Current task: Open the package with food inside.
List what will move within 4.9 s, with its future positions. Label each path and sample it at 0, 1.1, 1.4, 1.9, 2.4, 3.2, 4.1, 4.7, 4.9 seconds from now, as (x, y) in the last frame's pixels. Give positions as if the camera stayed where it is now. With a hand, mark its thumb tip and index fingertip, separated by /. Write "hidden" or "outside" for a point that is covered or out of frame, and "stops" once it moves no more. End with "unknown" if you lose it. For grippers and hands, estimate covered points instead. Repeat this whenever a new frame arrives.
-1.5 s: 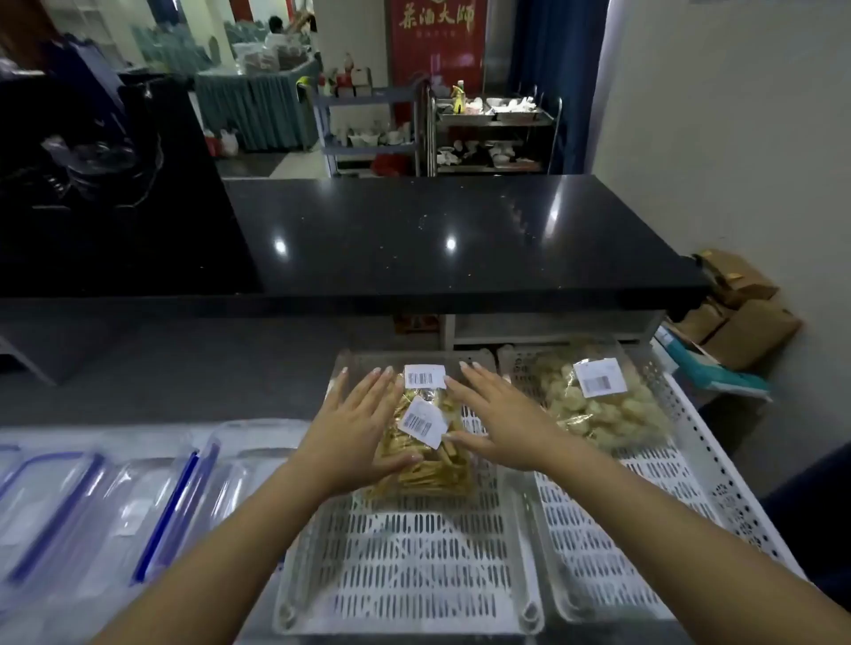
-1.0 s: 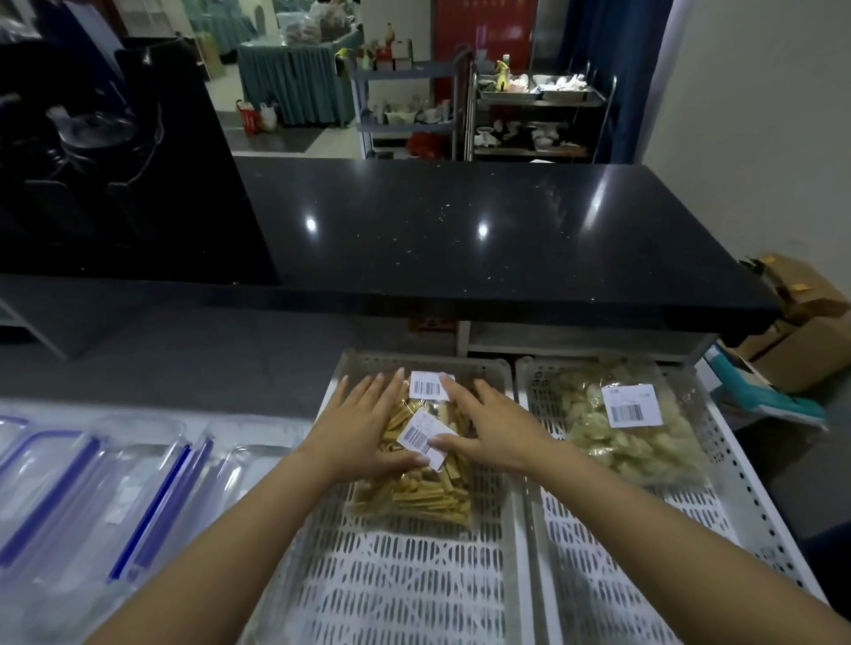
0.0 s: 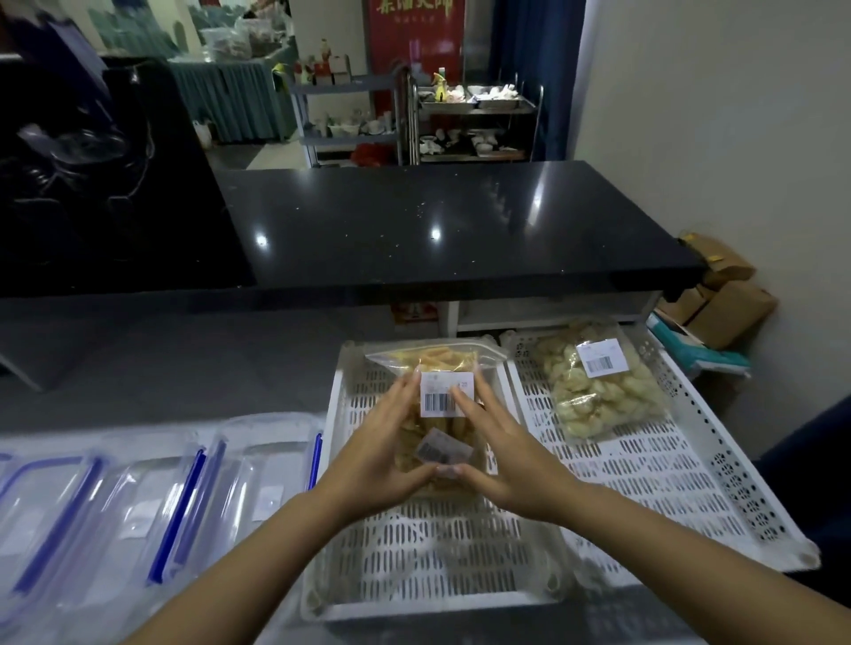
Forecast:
clear bag of yellow sticks: (439, 419) (435, 459) (433, 456) (445, 471) (442, 498) (443, 494) (449, 487) stops
left hand: (454, 460)/(424, 362) (385, 380)/(391, 375) (377, 382)/(353, 386) (427, 379)/(418, 417) (407, 432)/(417, 466) (416, 423)/(423, 449) (419, 413)/(434, 439) (433, 409)/(438, 434) (428, 413)/(429, 437)
right hand: (444, 466)/(452, 382) (443, 376)/(447, 379) (442, 369)/(442, 377) (434, 401)/(445, 413) (400, 460)/(426, 457) (428, 422)/(438, 448) (419, 440)/(443, 444) (429, 425)/(434, 443) (426, 428)/(434, 444)

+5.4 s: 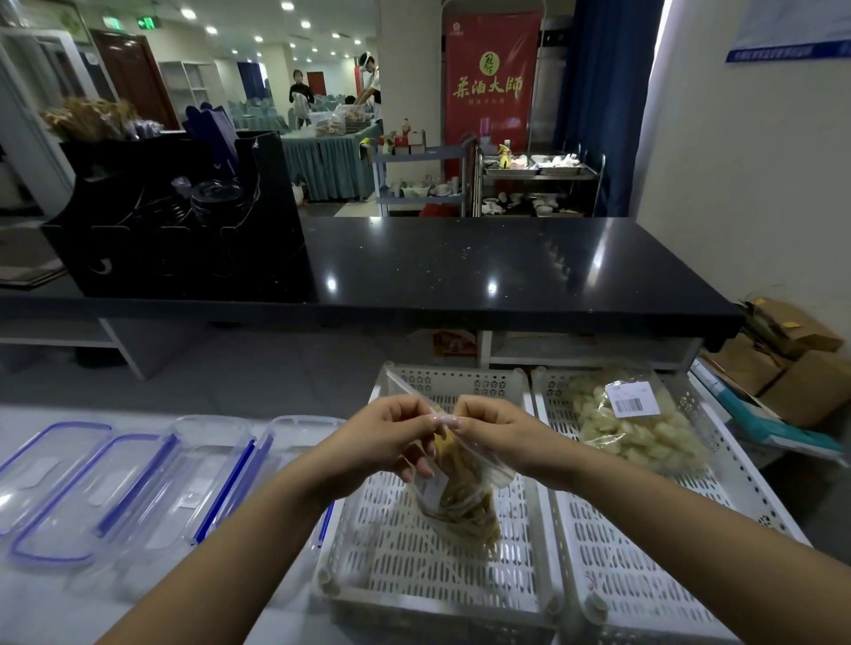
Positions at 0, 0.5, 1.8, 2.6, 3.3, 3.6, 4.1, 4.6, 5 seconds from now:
clear bag of yellow sticks: (455, 472) (453, 484) (457, 476) (460, 478) (464, 457) (465, 442) (502, 415) (522, 420) (535, 419)
left hand: (445, 418)/(441, 434) (420, 438)/(434, 461) (456, 411)/(454, 434) (461, 410)/(460, 428) (434, 397)/(430, 420) (414, 372)/(405, 397) (478, 339)/(471, 360) (535, 343)/(522, 373) (559, 393)/(543, 411)
right hand: (444, 416)/(456, 438) (441, 452)/(459, 462) (456, 414)/(465, 432) (455, 409)/(462, 425) (502, 371)/(509, 391) (530, 361)/(537, 381) (582, 358)/(588, 381) (609, 369)/(611, 397) (630, 397)/(626, 412)

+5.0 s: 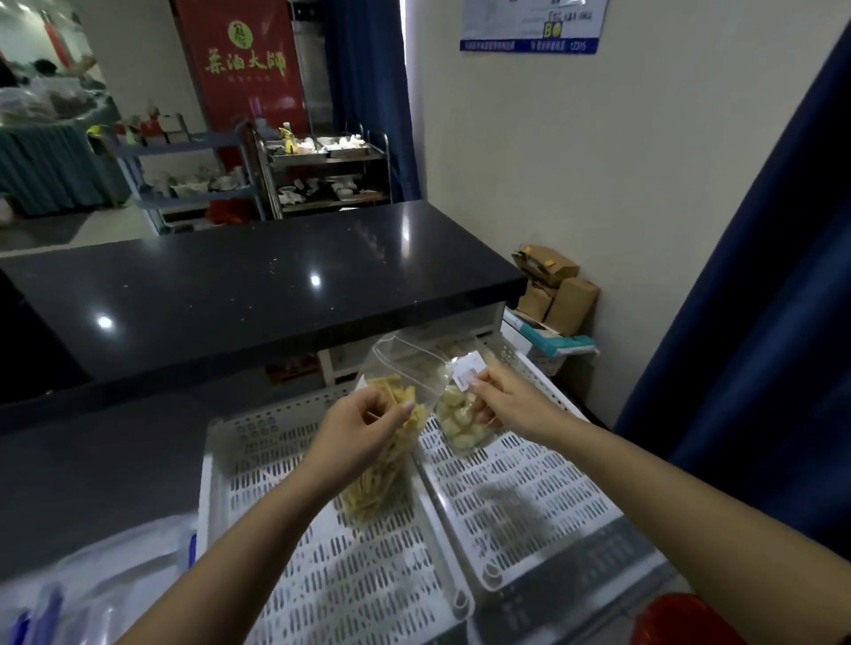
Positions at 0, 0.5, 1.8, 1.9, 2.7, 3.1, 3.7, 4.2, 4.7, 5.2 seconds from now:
clear bag of yellow sticks: (396, 426) (379, 406) stops
clear bag of pale round puffs: (465, 406) (465, 406) (531, 371) (539, 370) (604, 430) (637, 464) (695, 497) (680, 508) (701, 502) (685, 457)
left hand: (412, 403)/(402, 423) (473, 461)/(453, 413) (492, 385)/(441, 382) (501, 395)/(451, 382) (494, 417)/(479, 394) (527, 389)/(527, 415) (551, 376)/(537, 393) (535, 403)/(541, 422) (552, 398)/(556, 421) (545, 379)/(551, 396)
right hand: (470, 378)/(470, 391) (504, 409)/(504, 392) (490, 361)/(490, 350) (503, 365)/(500, 353) (570, 397)/(559, 400) (572, 420)/(564, 429) (582, 404)/(567, 387) (539, 414)/(532, 421) (544, 401)/(533, 416) (550, 376)/(557, 397)

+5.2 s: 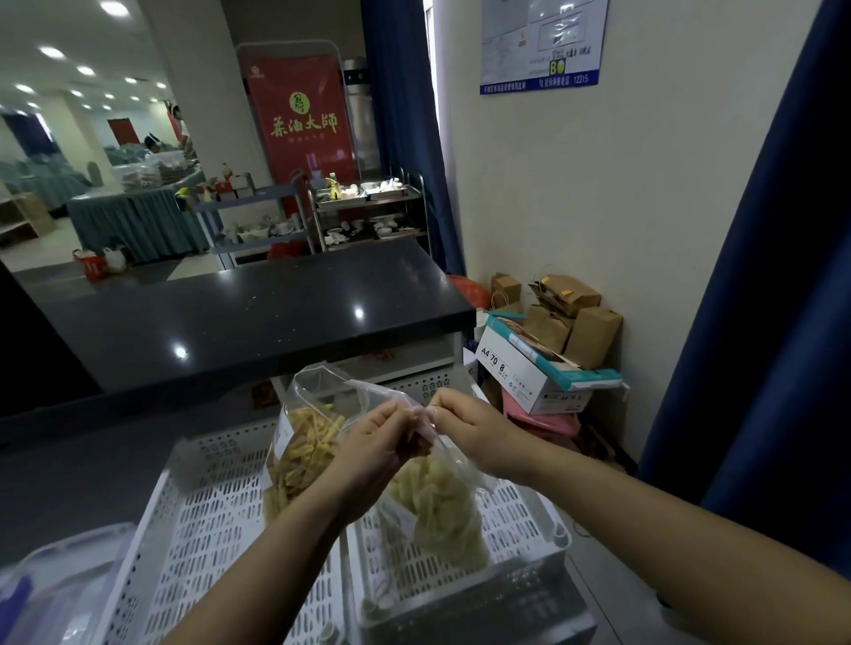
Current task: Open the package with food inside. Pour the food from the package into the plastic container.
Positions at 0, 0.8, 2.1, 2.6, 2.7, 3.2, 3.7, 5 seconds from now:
clear bag of yellow sticks: (306, 446) (306, 446) (306, 446) (306, 446) (306, 446) (306, 446) (306, 446) (228, 465)
clear bag of pale round puffs: (433, 489) (450, 480) (452, 414) (463, 425) (463, 423) (468, 417) (461, 430) (351, 442)
left hand: (420, 410)/(432, 428) (438, 395)/(457, 416) (441, 315)/(431, 345) (472, 332)/(464, 357) (476, 328)/(466, 356) (461, 343)/(456, 338) (389, 399)/(383, 370) (153, 451)/(153, 454)
right hand: (425, 407)/(428, 428) (449, 387)/(452, 410) (518, 338)/(519, 354) (527, 349)/(532, 368) (526, 346)/(532, 362) (507, 330)/(504, 336) (460, 365)/(450, 354) (258, 405)/(239, 409)

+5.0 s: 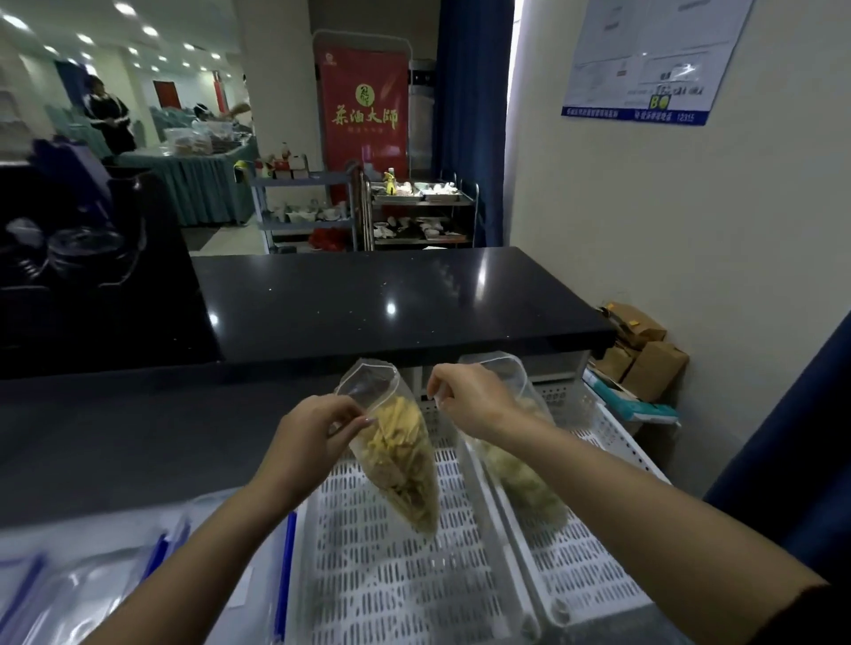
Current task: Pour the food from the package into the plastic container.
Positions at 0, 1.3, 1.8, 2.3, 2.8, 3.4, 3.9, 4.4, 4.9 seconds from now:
clear bag of yellow sticks: (396, 446) (334, 477) (325, 475) (319, 475) (332, 479) (332, 419) (252, 548) outside outside
left hand: (372, 422)/(371, 426) (266, 467)/(253, 432) (249, 542)/(213, 486) (306, 567)/(262, 520) (332, 540)/(308, 488) (256, 491)/(238, 399) outside/(163, 516) outside outside/(200, 627)
right hand: (448, 393)/(428, 394) (364, 450)/(354, 419) (326, 495)/(325, 418) (313, 522)/(337, 420) (313, 521)/(336, 418) (227, 484)/(294, 379) outside/(217, 500) outside/(200, 643) outside/(184, 611)

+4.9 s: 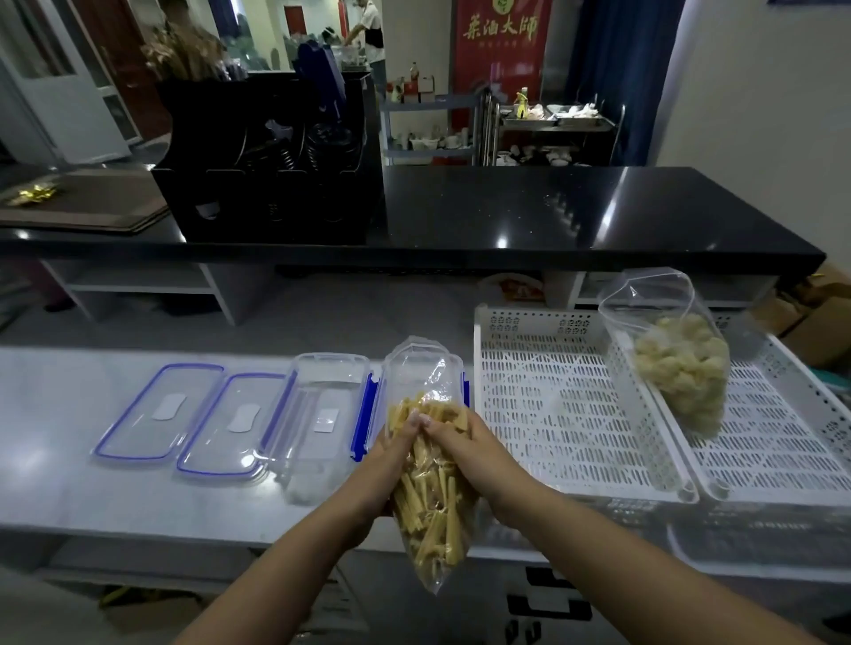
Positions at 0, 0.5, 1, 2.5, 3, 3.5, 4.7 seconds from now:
clear bag of yellow sticks: (429, 468) (413, 460) (414, 461) (425, 456) (482, 439) (485, 410) (493, 388)
left hand: (422, 412)/(430, 419) (406, 402)/(419, 435) (407, 394)/(411, 435) (420, 395)/(426, 408) (454, 389)/(449, 398) (457, 377)/(442, 390) (428, 386)/(424, 372)
right hand: (416, 417)/(424, 404) (408, 404)/(414, 423) (419, 396)/(413, 428) (420, 395)/(417, 405) (459, 388)/(461, 411) (532, 341)/(496, 369) (520, 369)/(528, 355)

